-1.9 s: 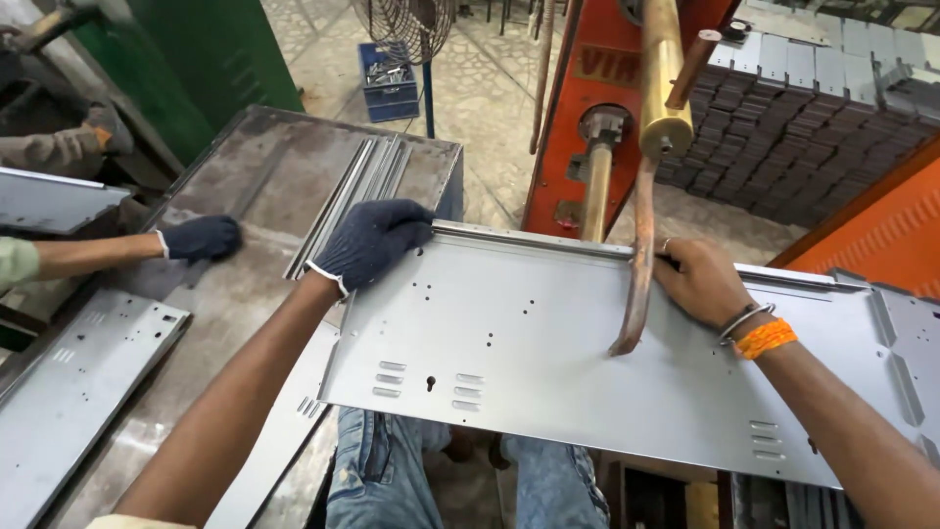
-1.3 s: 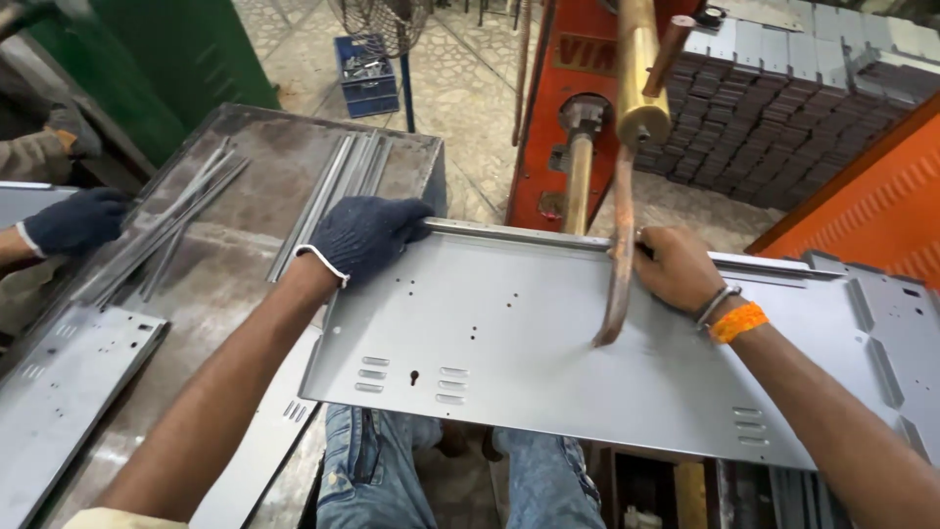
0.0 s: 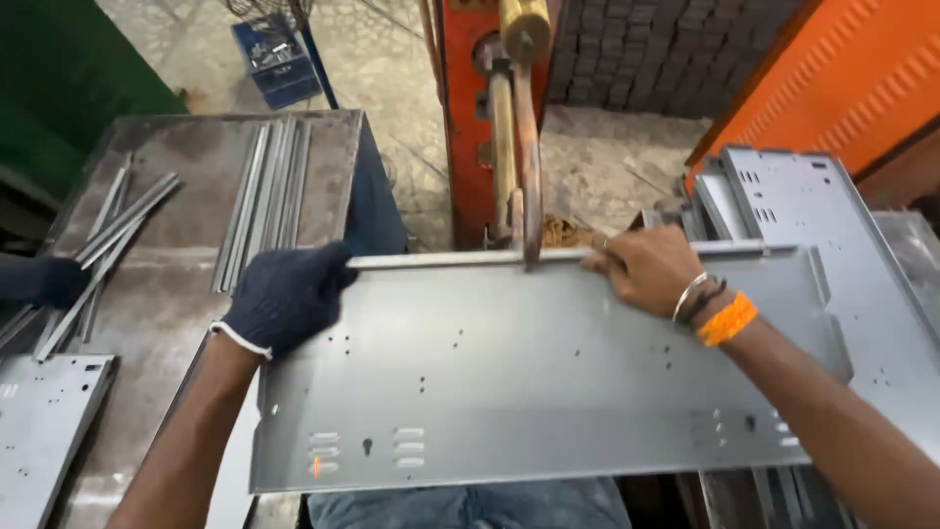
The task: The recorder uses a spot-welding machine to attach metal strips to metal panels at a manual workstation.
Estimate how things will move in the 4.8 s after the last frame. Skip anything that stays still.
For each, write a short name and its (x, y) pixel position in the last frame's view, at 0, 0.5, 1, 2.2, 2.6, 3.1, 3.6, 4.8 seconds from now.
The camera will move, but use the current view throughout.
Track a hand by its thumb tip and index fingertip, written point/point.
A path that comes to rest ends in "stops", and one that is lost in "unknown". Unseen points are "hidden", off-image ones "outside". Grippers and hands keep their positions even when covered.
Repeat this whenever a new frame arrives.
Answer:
gray vented metal panel: (543, 367) (620, 370) (692, 356) (468, 365) (424, 379) (421, 377) (335, 399) (408, 465)
long metal spacer bar: (551, 262) (604, 264) (662, 252) (462, 258) (488, 263) (477, 264) (391, 280) (472, 369)
thin metal channel strip: (543, 254) (603, 255) (662, 245) (462, 251) (435, 260) (432, 263) (353, 280) (458, 366)
left hand: (352, 280)/(346, 272) (416, 289)/(410, 287) (465, 254)/(454, 199) (281, 279)/(272, 259) (477, 268)/(466, 259) (471, 269)/(465, 264) (388, 287)/(371, 286) (472, 397)/(456, 372)
right hand: (591, 263)/(621, 273) (639, 264)/(665, 247) (697, 251)/(729, 249) (570, 257)/(590, 245) (532, 264)/(556, 257) (530, 268)/(552, 259) (564, 266)/(556, 233) (561, 397)/(563, 355)

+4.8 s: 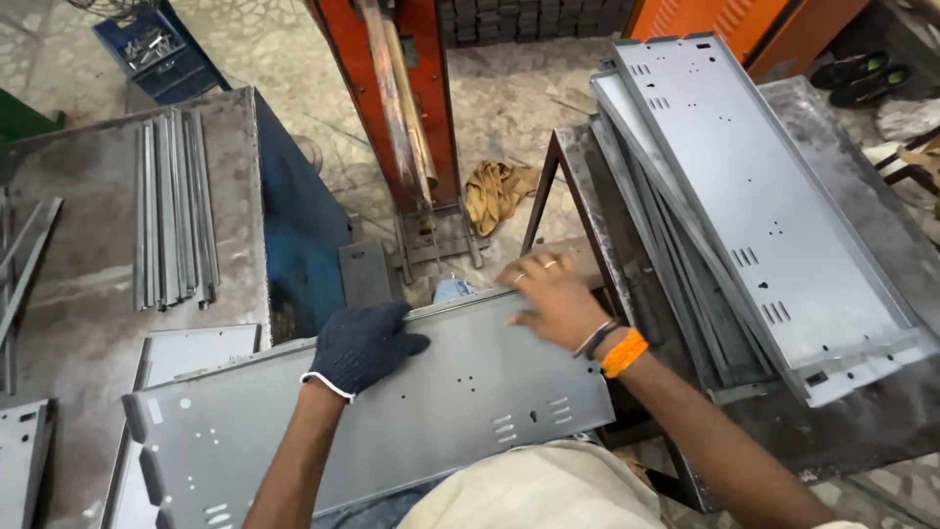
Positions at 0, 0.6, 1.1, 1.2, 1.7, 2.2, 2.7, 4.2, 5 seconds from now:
gray vented metal panel: (367, 411) (367, 418) (308, 445) (286, 462) outside (169, 471) hidden hidden hidden
gray vented metal panel: (764, 206) (764, 206) (764, 206) (764, 206) (764, 206) (764, 206) (764, 206) (754, 170) (744, 184)
long metal spacer bar: (419, 313) (432, 333) (494, 355) (474, 363) (403, 370) (415, 379) (659, 237) (719, 209) (719, 223)
thin metal channel strip: (404, 313) (395, 330) (259, 385) (218, 427) outside (96, 499) hidden hidden hidden
left hand: (423, 338)/(404, 319) (422, 348)/(400, 332) (306, 351)/(299, 349) (262, 377)/(258, 376) (54, 527)/outside (305, 371)/(320, 367) (533, 310)/(543, 311) (703, 279)/(717, 210) (686, 280)/(717, 229)
right hand: (510, 321)/(504, 281) (491, 334)/(493, 317) (565, 394)/(574, 385) (522, 391)/(535, 379) (465, 391)/(474, 380) (488, 391)/(493, 380) (666, 278)/(683, 268) (718, 235)/(733, 226) (716, 250)/(740, 239)

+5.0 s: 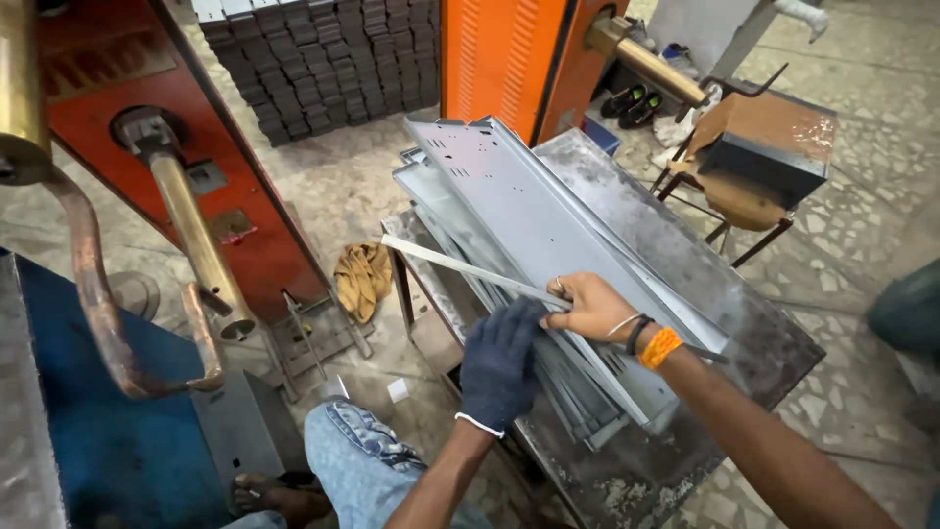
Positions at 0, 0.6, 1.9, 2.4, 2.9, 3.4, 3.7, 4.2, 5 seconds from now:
gray vented metal panel: (551, 257) (539, 257) (534, 237) (522, 241) (539, 272) (551, 268) (547, 269) (535, 269) (541, 244)
long metal spacer bar: (543, 297) (548, 318) (538, 237) (518, 253) (635, 273) (651, 254) (667, 375) (698, 390) (712, 407)
left hand: (530, 363)/(536, 311) (516, 353)/(537, 319) (568, 317)/(546, 273) (555, 322)/(551, 293) (537, 340)/(534, 336) (542, 336)/(541, 342) (550, 346)/(528, 361) (533, 330)/(528, 350) (529, 302)/(529, 318)
right hand: (548, 324)/(565, 307) (552, 335)/(556, 318) (540, 284)/(563, 281) (525, 296)/(541, 284) (620, 267)/(623, 261) (642, 265)/(652, 275) (648, 371)/(657, 374) (691, 415)/(701, 419) (723, 407)/(729, 402)

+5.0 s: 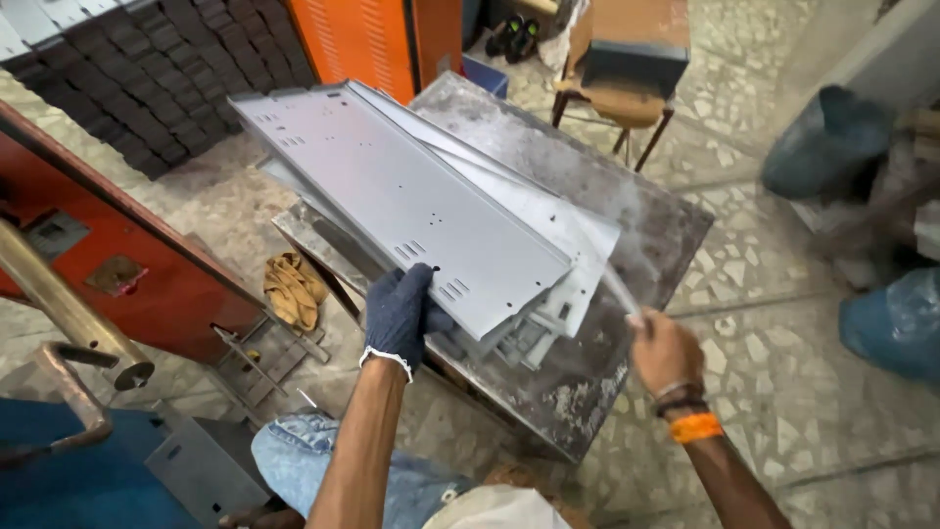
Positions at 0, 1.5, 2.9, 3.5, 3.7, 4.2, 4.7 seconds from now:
gray vented metal panel: (404, 198) (182, 388) (58, 520) (161, 390) (160, 378) (156, 396) (177, 390)
long metal spacer bar: (632, 309) (285, 268) outside (77, 334) (95, 309) (90, 317) (110, 311)
left hand: (426, 260)/(433, 276) outside/(182, 513) outside outside outside outside outside
right hand: (639, 305)/(646, 299) (291, 313)/(302, 311) (35, 373)/(16, 349) (109, 324)/(124, 302) (141, 305)/(175, 286) (159, 312)/(170, 294) (183, 302)/(182, 279)

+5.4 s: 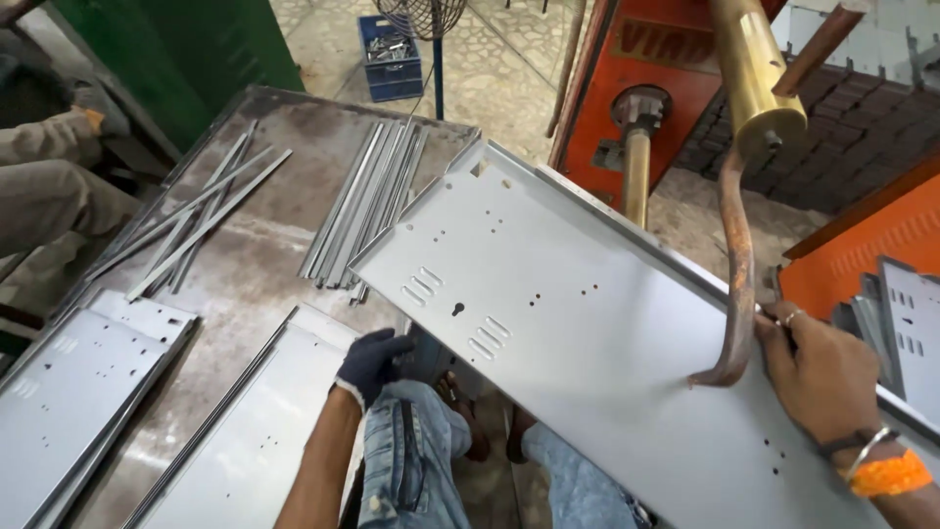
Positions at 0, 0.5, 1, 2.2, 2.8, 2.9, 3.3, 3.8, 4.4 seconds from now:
gray vented metal panel: (654, 360) (657, 367) (661, 369) (664, 404) (636, 385) (636, 391) (634, 391) (663, 408) (659, 406)
long metal spacer bar: (705, 279) (710, 289) (709, 288) (728, 301) (707, 295) (704, 294) (685, 284) (700, 296) (704, 297)
thin metal channel strip: (404, 326) (230, 250) (87, 351) (482, 241) (493, 263) (510, 273) (578, 293) (660, 306) (674, 299)
left hand: (404, 329)/(401, 330) (331, 329)/(337, 324) (324, 328)/(323, 315) (669, 294)/(669, 303) (382, 227)/(365, 192) (339, 231)/(331, 213) (376, 270)/(382, 267) (483, 261)/(483, 263) (536, 278)/(539, 240)
right hand: (763, 326)/(768, 317) (753, 318)/(762, 307) (745, 310)/(752, 300) (722, 319)/(730, 292) (717, 310)/(721, 291) (719, 309)/(720, 290) (721, 308)/(726, 296) (732, 323)/(735, 300) (735, 301)/(735, 295)

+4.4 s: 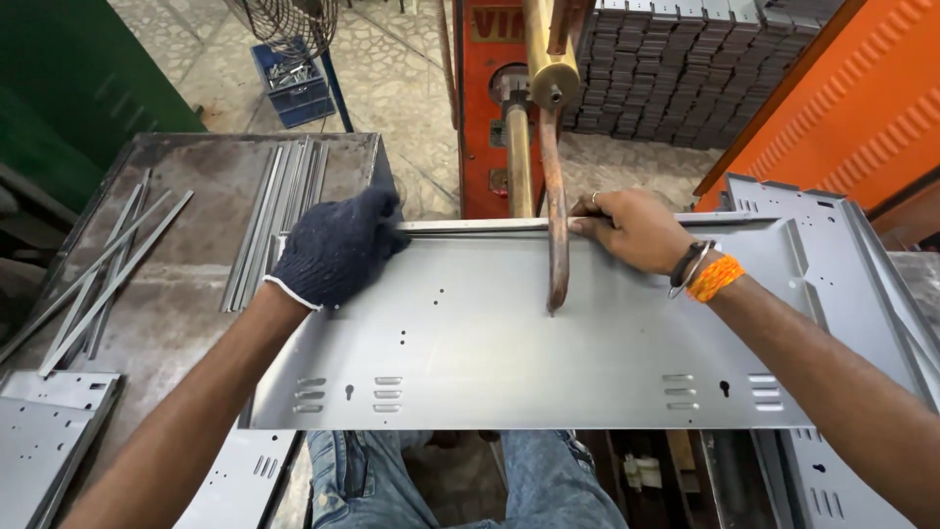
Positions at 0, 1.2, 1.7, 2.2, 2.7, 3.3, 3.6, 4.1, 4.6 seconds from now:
gray vented metal panel: (529, 326) (526, 332) (533, 335) (522, 334) (507, 332) (554, 391) (568, 408) (649, 404) (704, 398)
long metal spacer bar: (543, 225) (520, 233) (521, 231) (521, 229) (523, 233) (568, 280) (579, 300) (647, 295) (688, 286)
thin metal channel strip: (521, 232) (512, 228) (512, 226) (513, 224) (515, 228) (569, 274) (579, 294) (648, 289) (689, 279)
left hand: (395, 239)/(389, 206) (331, 261)/(307, 266) (282, 218)/(311, 220) (333, 254)/(335, 233) (331, 257)/(328, 246) (372, 296)/(370, 275) (378, 302)/(372, 287) (468, 304)/(457, 300) (482, 267)/(482, 217)
right hand: (575, 224)/(580, 220) (592, 231)/(599, 229) (587, 229)/(594, 224) (569, 232)/(564, 223) (580, 229)/(592, 227) (623, 283)/(642, 285) (630, 294)/(648, 296) (688, 299)/(727, 289) (725, 283)/(759, 270)

